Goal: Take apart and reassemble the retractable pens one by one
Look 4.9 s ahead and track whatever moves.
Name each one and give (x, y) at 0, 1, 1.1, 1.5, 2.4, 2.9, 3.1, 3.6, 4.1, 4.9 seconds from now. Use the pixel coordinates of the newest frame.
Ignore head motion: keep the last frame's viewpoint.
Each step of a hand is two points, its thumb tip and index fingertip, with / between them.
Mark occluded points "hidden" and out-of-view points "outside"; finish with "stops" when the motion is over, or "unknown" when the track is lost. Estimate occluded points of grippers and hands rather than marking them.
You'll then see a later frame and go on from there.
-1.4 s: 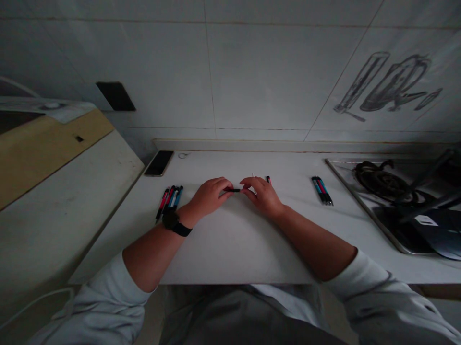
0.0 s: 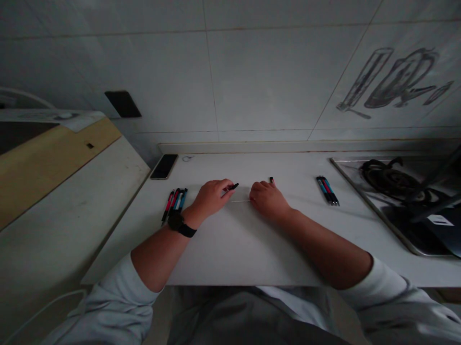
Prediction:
black pen grip section: (232, 187) (226, 183) (226, 183) (233, 187) (237, 188) (238, 190) (236, 188) (236, 189) (240, 199) (238, 208)
thin white pen refill: (243, 201) (241, 197) (241, 196) (257, 178) (259, 178) (255, 183) (251, 181) (247, 185) (252, 199) (251, 209)
left hand: (233, 192)/(233, 188) (227, 187)/(227, 184) (227, 186)/(227, 184) (233, 191)/(233, 188) (237, 193)/(235, 191) (238, 194)/(237, 192) (237, 192)/(236, 190) (236, 192)/(235, 190) (238, 200)/(240, 199) (238, 199)/(241, 190)
right hand: (252, 198)/(252, 201) (250, 196)/(244, 195) (250, 194)/(245, 195) (256, 178)/(258, 181) (252, 182)/(255, 181) (247, 188)/(248, 187) (250, 185)/(250, 180) (254, 181)/(255, 184) (276, 177)/(277, 171) (268, 179)/(266, 177)

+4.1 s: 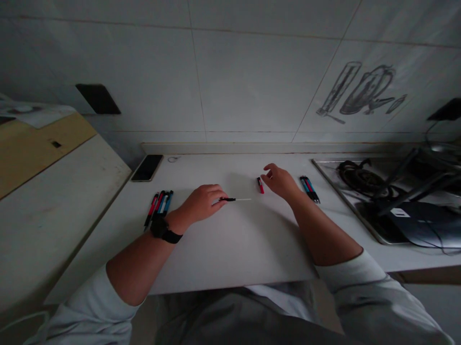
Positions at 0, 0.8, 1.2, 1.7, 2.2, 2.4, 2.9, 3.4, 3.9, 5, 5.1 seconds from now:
black pen grip section: (228, 199) (226, 209) (226, 209) (226, 209) (226, 209) (226, 209) (226, 209) (226, 209) (226, 209) (223, 186) (222, 184)
thin white pen refill: (240, 199) (239, 210) (239, 210) (239, 210) (239, 210) (239, 210) (239, 210) (239, 210) (239, 210) (235, 184) (233, 181)
red pen barrel with black clicker: (261, 186) (251, 177) (232, 194) (228, 190) (226, 191) (226, 191) (227, 191) (229, 191) (235, 192) (250, 179) (250, 179)
left hand: (226, 201)/(228, 200) (226, 200)/(228, 190) (226, 198)/(226, 194) (225, 195)/(224, 191) (224, 195)/(224, 192) (223, 196)/(225, 192) (223, 196)/(225, 193) (224, 198)/(226, 195) (227, 199)/(227, 196) (221, 190)/(220, 188) (219, 189)/(219, 187)
right hand: (263, 177)/(264, 171) (255, 180)/(253, 178) (233, 197)/(231, 195) (258, 179)/(258, 179) (255, 187)/(252, 187) (250, 187)/(250, 187) (243, 184)/(240, 185) (241, 188)/(239, 189) (236, 193)/(235, 191) (248, 180)/(243, 179) (247, 181)/(242, 180)

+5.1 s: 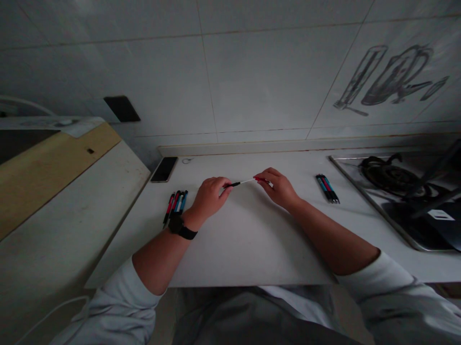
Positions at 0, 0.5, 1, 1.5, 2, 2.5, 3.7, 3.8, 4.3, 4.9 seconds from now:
black pen grip section: (233, 184) (233, 185) (236, 190) stops
red pen barrel with black clicker: (261, 178) (261, 181) (255, 191) stops
left hand: (231, 189)/(230, 186) (231, 189)/(230, 187) (235, 194)/(234, 191) (235, 195)/(237, 192) (236, 195)/(236, 196) (234, 194)/(236, 199) (233, 192)/(234, 193) stops
right hand: (259, 181)/(254, 180) (258, 182)/(252, 181) (252, 191)/(247, 190) (250, 194)/(245, 193) stops

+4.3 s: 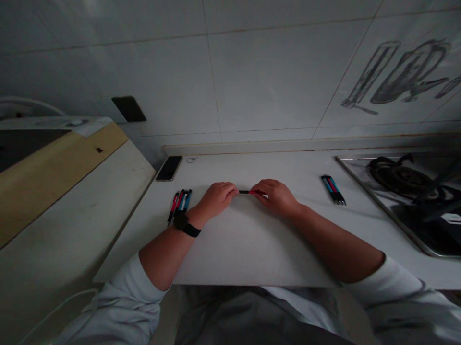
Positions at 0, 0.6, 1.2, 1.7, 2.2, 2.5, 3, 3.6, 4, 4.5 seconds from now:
black pen grip section: (243, 192) (243, 192) (243, 192) (243, 193) (243, 192) (242, 193) (240, 192) (241, 190) (265, 192) (268, 191)
red pen barrel with black clicker: (258, 193) (258, 193) (257, 193) (257, 193) (257, 193) (257, 194) (257, 193) (254, 184) (271, 176) (273, 175)
right hand: (253, 193)/(252, 193) (254, 194)/(251, 193) (253, 194)/(251, 194) (253, 195)/(250, 194) (254, 195)/(250, 193) (254, 197)/(249, 196) (256, 196)/(250, 193) (260, 183)/(257, 181) (273, 168)/(275, 163) (276, 166)/(277, 162)

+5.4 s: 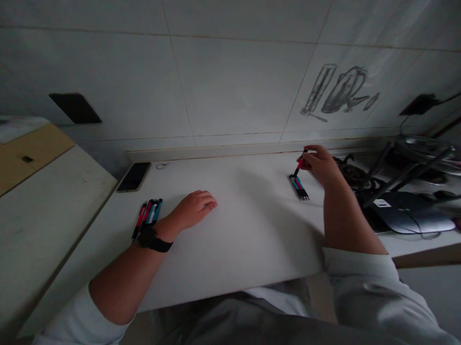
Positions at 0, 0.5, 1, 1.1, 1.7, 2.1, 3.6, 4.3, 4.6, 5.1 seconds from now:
black pen grip section: (296, 172) (298, 196) stops
red pen barrel with black clicker: (301, 160) (294, 184) stops
light blue retractable pen: (156, 213) (156, 213) (156, 213) (156, 213) (156, 213) (156, 213) (156, 213) (159, 216) (160, 215) (213, 208)
left hand: (216, 204)/(215, 208) (216, 205)/(215, 208) (216, 205)/(216, 208) (216, 205)/(216, 209) (216, 205)/(216, 209) (216, 206)/(216, 209) (149, 192)/(150, 193) (165, 203)/(158, 202) (165, 208)/(156, 210) (211, 211)/(210, 210)
right hand: (301, 154)/(304, 150) (291, 177)/(288, 173) (289, 178)/(287, 175) (289, 178)/(287, 174) (289, 178)/(287, 174) (290, 180)/(287, 175) (239, 194)/(236, 194) (239, 195)/(236, 196) (239, 195)/(236, 196) (230, 203)/(225, 199)

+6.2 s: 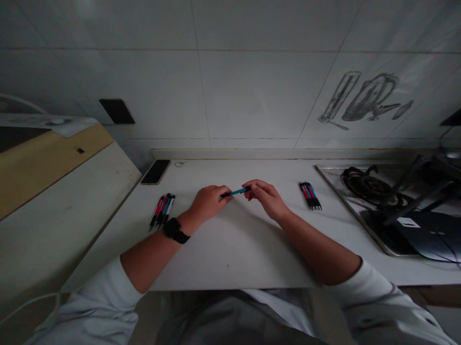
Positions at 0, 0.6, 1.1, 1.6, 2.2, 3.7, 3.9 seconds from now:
right hand: (250, 188)/(243, 188) (250, 186)/(244, 190) (246, 195)/(247, 203) (245, 198)/(245, 202) stops

